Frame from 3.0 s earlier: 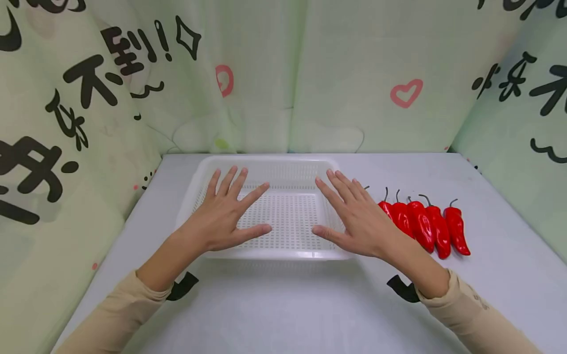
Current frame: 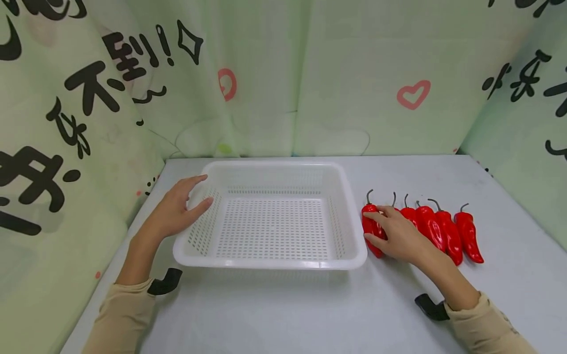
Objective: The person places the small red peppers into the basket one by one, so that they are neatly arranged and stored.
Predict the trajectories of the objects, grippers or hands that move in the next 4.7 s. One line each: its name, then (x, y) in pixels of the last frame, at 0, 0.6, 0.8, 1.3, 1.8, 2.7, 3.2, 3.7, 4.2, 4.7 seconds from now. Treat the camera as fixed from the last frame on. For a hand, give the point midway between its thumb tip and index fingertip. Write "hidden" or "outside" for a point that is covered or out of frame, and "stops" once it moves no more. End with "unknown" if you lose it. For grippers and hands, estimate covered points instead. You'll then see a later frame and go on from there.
small red pepper: (373, 229) (371, 230) (372, 229) (372, 229) (376, 215) (361, 185) (336, 178) (311, 175) (288, 176) (267, 179)
right hand: (371, 227) (370, 230) (369, 230) (369, 227) (373, 214) (359, 186) (334, 180) (309, 178) (287, 178) (266, 181)

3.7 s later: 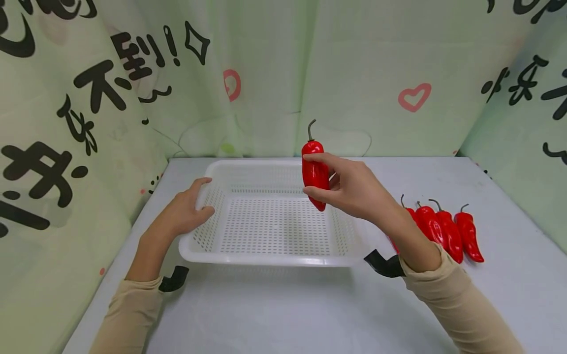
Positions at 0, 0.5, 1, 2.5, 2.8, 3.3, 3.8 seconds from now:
small red pepper: (315, 174) (293, 175) (272, 178) (237, 222) (237, 229) stops
right hand: (313, 177) (292, 177) (271, 179) (241, 193) (244, 194) (252, 184) (271, 175)

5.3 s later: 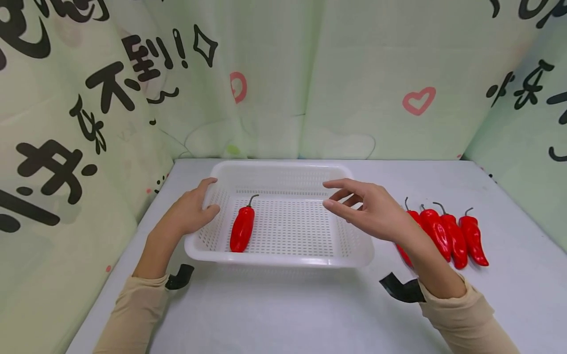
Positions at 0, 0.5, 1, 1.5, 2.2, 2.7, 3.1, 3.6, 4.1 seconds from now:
right hand: (332, 197) (357, 196) (379, 200) (399, 213) (406, 223) (405, 231) (402, 234) stops

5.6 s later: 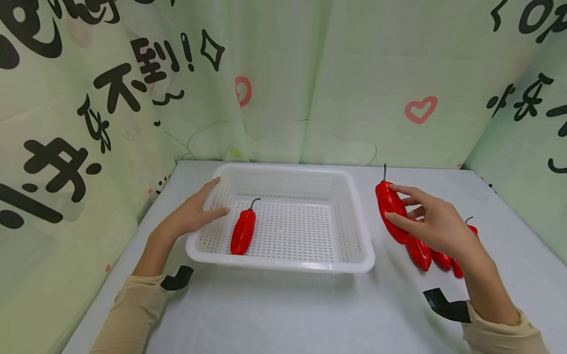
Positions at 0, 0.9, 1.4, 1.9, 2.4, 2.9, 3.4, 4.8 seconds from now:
small red pepper: (392, 211) (360, 205) (337, 201) (316, 193) (298, 191) (284, 196) (277, 203) (261, 230)
right hand: (395, 201) (364, 196) (339, 194) (318, 185) (300, 184) (286, 191) (278, 199) (263, 226)

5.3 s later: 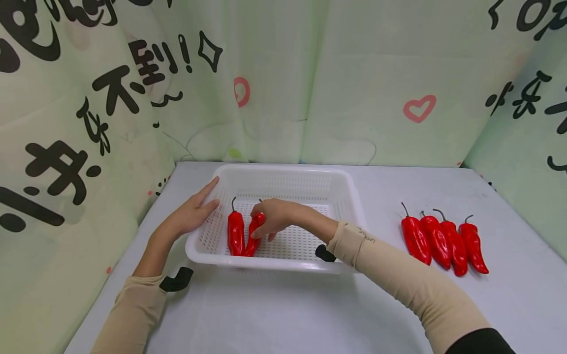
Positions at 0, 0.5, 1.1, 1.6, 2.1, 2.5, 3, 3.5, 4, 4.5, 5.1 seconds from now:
right hand: (261, 228) (261, 228) (268, 210) (278, 193) (295, 189) (314, 188) (337, 190) (358, 193) (377, 197) (401, 195) (418, 201)

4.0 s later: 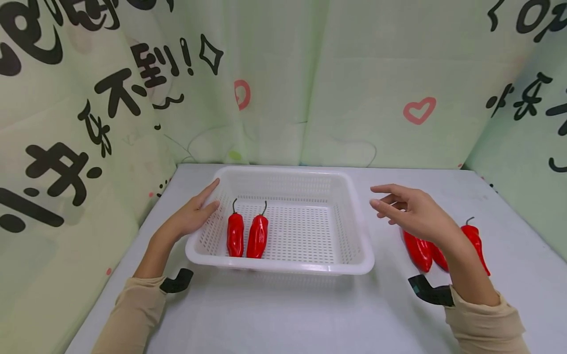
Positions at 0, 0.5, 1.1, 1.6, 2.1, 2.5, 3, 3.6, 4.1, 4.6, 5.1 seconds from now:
small red pepper: (417, 247) (417, 247) (417, 247) (417, 247) (418, 243) (418, 243) (414, 243) (412, 240) (407, 230) (403, 221) (397, 219)
right hand: (377, 199) (401, 197) (419, 202) (421, 217) (418, 224) (412, 225) (407, 229) (407, 225) (403, 215) (399, 206) (394, 200)

